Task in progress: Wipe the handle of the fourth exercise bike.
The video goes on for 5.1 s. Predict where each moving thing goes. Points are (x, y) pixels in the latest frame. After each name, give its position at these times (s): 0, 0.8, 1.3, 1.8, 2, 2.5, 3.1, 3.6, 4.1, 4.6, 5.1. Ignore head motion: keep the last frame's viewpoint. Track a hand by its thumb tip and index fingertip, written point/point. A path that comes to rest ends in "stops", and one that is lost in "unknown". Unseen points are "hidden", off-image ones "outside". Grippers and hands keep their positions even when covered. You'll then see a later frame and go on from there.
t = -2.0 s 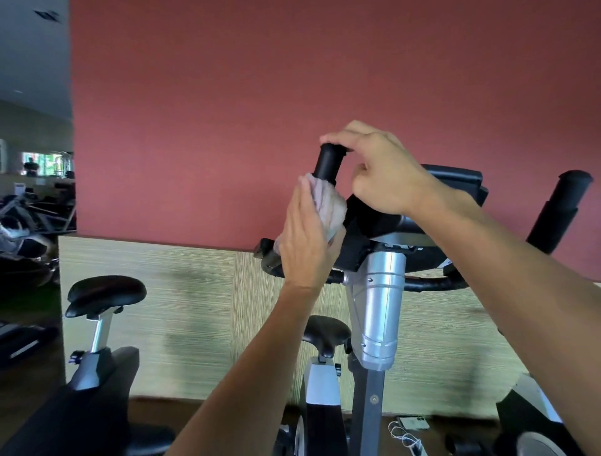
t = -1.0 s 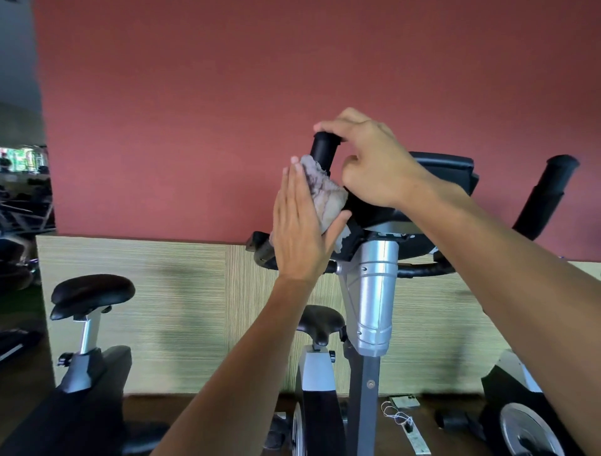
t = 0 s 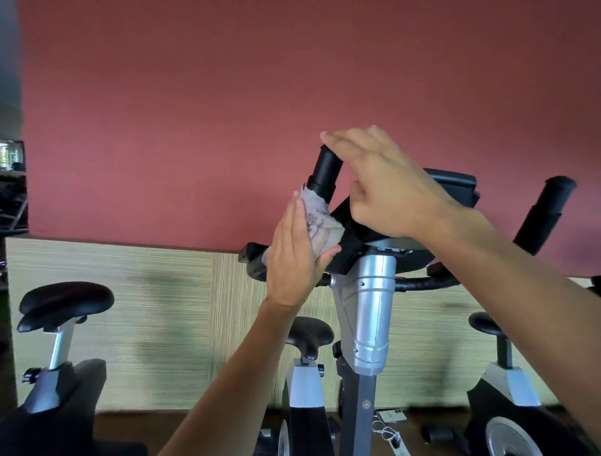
pale pinkish-grey cleaning cloth: (314, 228) (291, 254) (292, 274) (310, 254) (295, 265) (300, 263) (268, 277) (265, 278) (261, 281) (268, 284) (268, 283)
left hand: (334, 235)/(298, 199) (296, 263)/(294, 220) (294, 262)/(289, 237) (304, 241)/(292, 215) (294, 252)/(274, 230) (293, 253)/(277, 229) (264, 269)/(251, 246) (252, 266)/(241, 243) (256, 273)/(239, 254) (267, 276)/(247, 264) (268, 275)/(246, 263)
right hand: (359, 180)/(327, 138) (296, 217)/(319, 218) (310, 246)/(299, 210) (305, 256)/(295, 222) (309, 254)/(299, 220) (296, 264)/(293, 226) (255, 265)/(251, 226) (248, 261)/(249, 226) (244, 257)/(245, 226) (241, 266)/(238, 243) (241, 266)/(241, 244)

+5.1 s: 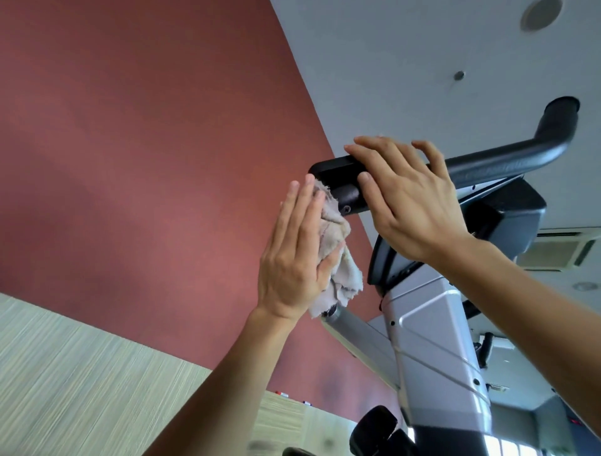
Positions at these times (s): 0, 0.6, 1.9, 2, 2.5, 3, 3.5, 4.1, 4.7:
pale pinkish-grey cleaning cloth: (332, 249) (340, 243) (451, 171) (456, 166) (505, 88) (518, 159) (548, 225) (514, 288) (502, 282)
left hand: (334, 235)/(310, 192) (359, 215)/(346, 170) (452, 157)/(435, 137) (452, 149)/(429, 140) (478, 92)/(474, 114) (480, 153)/(485, 171) (503, 180)/(525, 241) (495, 262)/(431, 282) (452, 225)/(447, 323)
right hand: (366, 171)/(352, 147) (385, 173)/(364, 147) (494, 186)/(474, 163) (497, 184)/(475, 161) (508, 84)/(475, 110) (496, 193)/(475, 162) (540, 267)/(489, 218) (518, 270)/(490, 297) (495, 252)/(459, 288)

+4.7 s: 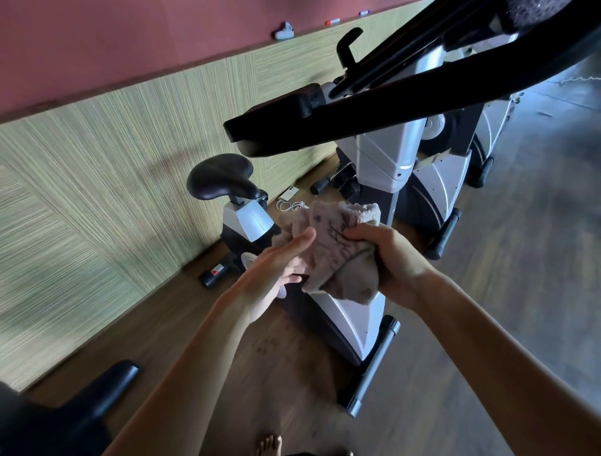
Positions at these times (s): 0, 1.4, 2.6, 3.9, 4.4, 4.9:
pale pinkish-grey cleaning cloth: (333, 252) (341, 280) (310, 231) (459, 78) (491, 79) (492, 76)
left hand: (316, 232)/(322, 240) (346, 285)/(334, 273) (279, 200)/(253, 188) (515, 61)/(483, 53) (512, 113)/(462, 65) (523, 114)/(466, 65)
right hand: (342, 234)/(327, 235) (344, 252)/(346, 227) (320, 218)/(323, 208) outside outside outside

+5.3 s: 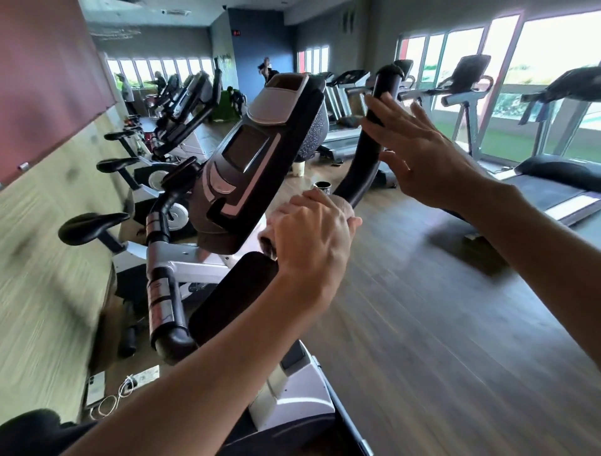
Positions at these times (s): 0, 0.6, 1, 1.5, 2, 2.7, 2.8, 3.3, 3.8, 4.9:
pale pinkish-grey cleaning cloth: (319, 224) (312, 233) (344, 194) (265, 269) (249, 299) (261, 289) (247, 305) (190, 331) (167, 320) (174, 342)
left hand: (352, 221)/(294, 199) (351, 224)/(301, 211) (375, 176)/(337, 174) (305, 238)/(265, 240) (284, 294)/(231, 250) (296, 265)/(241, 212) (286, 286)/(227, 229) (211, 306)/(199, 299) (185, 303)/(176, 283) (202, 358)/(190, 311)
right hand: (386, 154)/(366, 114) (380, 164)/(362, 145) (379, 170)/(358, 145) (322, 204)/(312, 183) (312, 230)/(312, 197) (305, 233)/(308, 202) (305, 234)/(310, 205) (294, 253)/(301, 208) (194, 257)/(214, 227) (204, 270)/(227, 268)

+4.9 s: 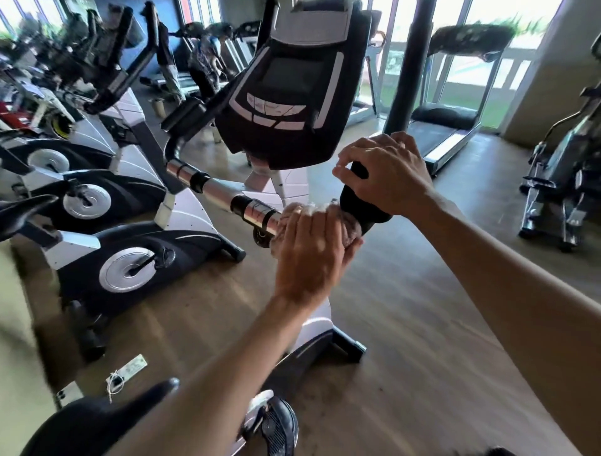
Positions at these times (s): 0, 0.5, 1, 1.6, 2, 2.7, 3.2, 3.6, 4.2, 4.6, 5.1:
pale pinkish-grey cleaning cloth: (317, 230) (317, 230) (322, 227) (324, 233) (297, 233) (310, 239) (288, 235) (284, 230) (274, 228) (264, 221) (257, 218)
left hand: (353, 230)/(323, 204) (366, 239)/(324, 205) (350, 233)/(321, 206) (348, 229)/(323, 210) (320, 226)/(302, 210) (334, 236)/(322, 223) (307, 228)/(306, 215) (314, 225)/(306, 225) (299, 225)/(296, 221) (293, 210)/(281, 220) (274, 201)/(266, 212)
right hand: (335, 165)/(341, 166) (335, 171)/(336, 165) (336, 170)/(335, 168) (336, 172)/(335, 173) (336, 172)/(336, 169) (336, 175)/(360, 130) (335, 177)/(357, 133) (339, 177)/(360, 134) (333, 192)/(354, 147) (309, 222)/(321, 192) (294, 207)/(306, 206)

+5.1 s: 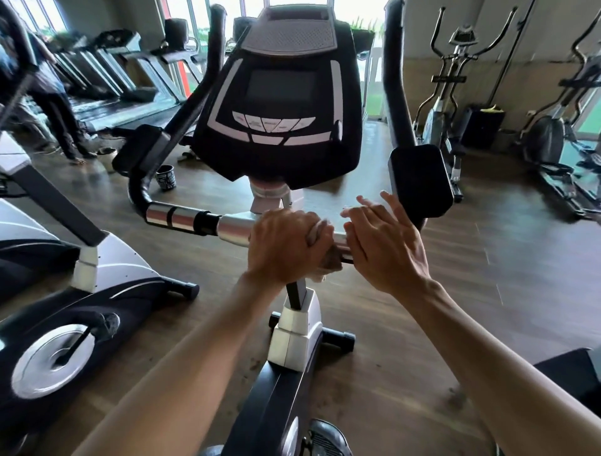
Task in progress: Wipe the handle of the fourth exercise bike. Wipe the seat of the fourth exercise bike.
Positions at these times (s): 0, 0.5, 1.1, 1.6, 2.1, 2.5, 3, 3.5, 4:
pale pinkish-grey cleaning cloth: (305, 244) (302, 243) (302, 314) outside outside outside outside outside outside
left hand: (325, 222)/(310, 236) (320, 224)/(302, 226) (325, 291)/(301, 292) outside outside outside outside outside outside
right hand: (352, 222)/(350, 218) (351, 224)/(351, 221) (314, 309)/(295, 315) (248, 438)/outside outside outside outside outside outside

